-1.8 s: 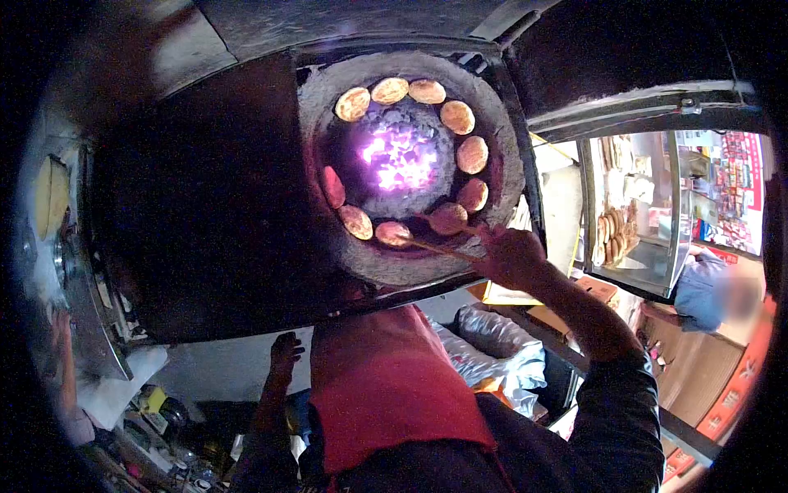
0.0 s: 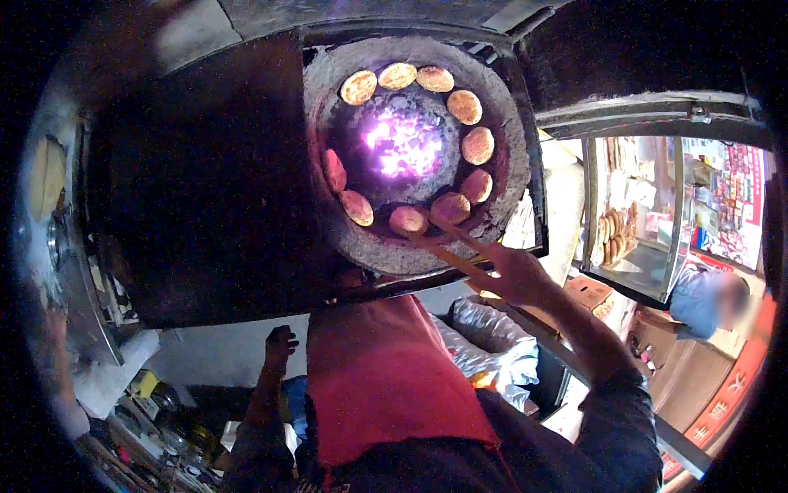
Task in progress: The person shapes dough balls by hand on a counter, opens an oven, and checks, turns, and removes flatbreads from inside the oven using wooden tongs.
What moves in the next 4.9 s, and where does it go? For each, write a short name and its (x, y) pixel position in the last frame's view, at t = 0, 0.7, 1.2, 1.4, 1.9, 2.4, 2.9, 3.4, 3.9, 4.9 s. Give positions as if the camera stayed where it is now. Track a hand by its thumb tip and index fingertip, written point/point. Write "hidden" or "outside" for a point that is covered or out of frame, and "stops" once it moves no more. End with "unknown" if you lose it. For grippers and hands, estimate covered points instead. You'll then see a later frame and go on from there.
wooden tongs: (461, 253) (419, 251) (411, 255) (391, 235) (385, 224) (395, 205) (404, 78) (400, 103) (463, 268) (457, 308)
round golden flatbread: (357, 207) (379, 207) (375, 214) stops
round golden flatbread: (335, 170) (335, 170) (335, 170) (335, 170) (351, 176) (342, 184) stops
round golden flatbread: (358, 88) (358, 88) (358, 88) (358, 88) (358, 88) (358, 88) (358, 88) (358, 88) (358, 88) (335, 122)
left hand: (284, 330)/(287, 327) (283, 331)/(285, 328) (277, 328)/(280, 326) (275, 322)/(279, 321) (270, 331)/(273, 326) (278, 334)/(280, 333) (273, 343)/(279, 342) (280, 337)/(282, 332) (347, 150)/(349, 130) (335, 135)/(342, 129)
right hand: (474, 288)/(478, 256) (428, 279)/(426, 265) (441, 295)/(449, 287) (400, 260)/(421, 238) (396, 241)/(386, 248) (433, 249)/(428, 232) (427, 92)/(425, 67) (418, 124)/(421, 94) (468, 319)/(486, 287) (450, 353)/(464, 335)

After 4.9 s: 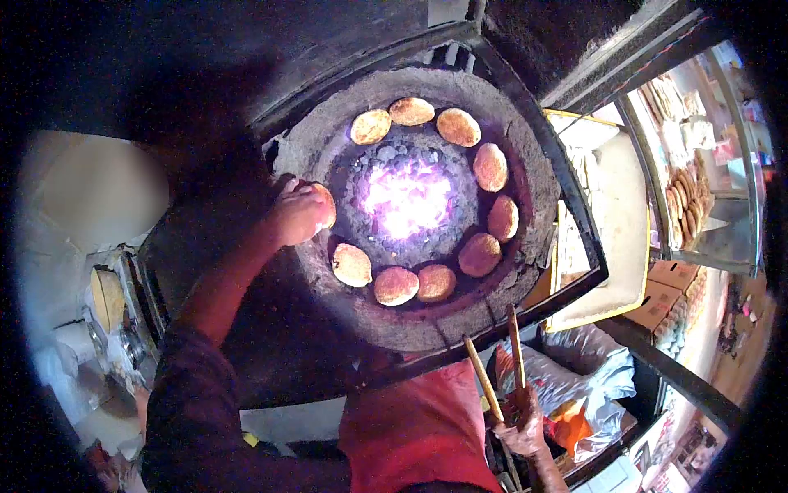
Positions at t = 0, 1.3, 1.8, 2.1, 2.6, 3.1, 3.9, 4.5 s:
wooden tongs: (501, 370) (394, 105) (366, 170) (337, 170) (535, 269) (579, 422) (505, 274) (525, 276)
round golden flatbread: (371, 126) (371, 126) (354, 150) (336, 150) stops
left hand: (319, 223)/(326, 213) (360, 460)/(355, 452) (372, 438)/(370, 434) (367, 434)/(366, 430) (385, 425)/(382, 417) (399, 451)/(396, 444) (355, 422)/(358, 418) (369, 402)/(373, 399)
right hand: (491, 422)/(512, 398) (433, 95)/(417, 75) (384, 195)/(391, 174) (356, 193)/(370, 188) (508, 379)/(536, 312) (554, 444)/(558, 435) (517, 295)/(558, 288) (563, 315)/(560, 302)

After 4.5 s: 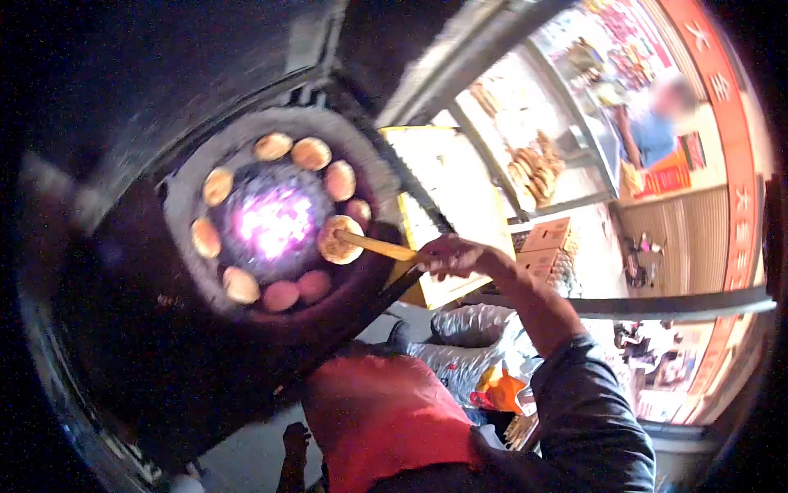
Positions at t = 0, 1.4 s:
round golden flatbread: (341, 239) (506, 158)
left hand: (299, 427)/(302, 424) (337, 426)/(339, 422)

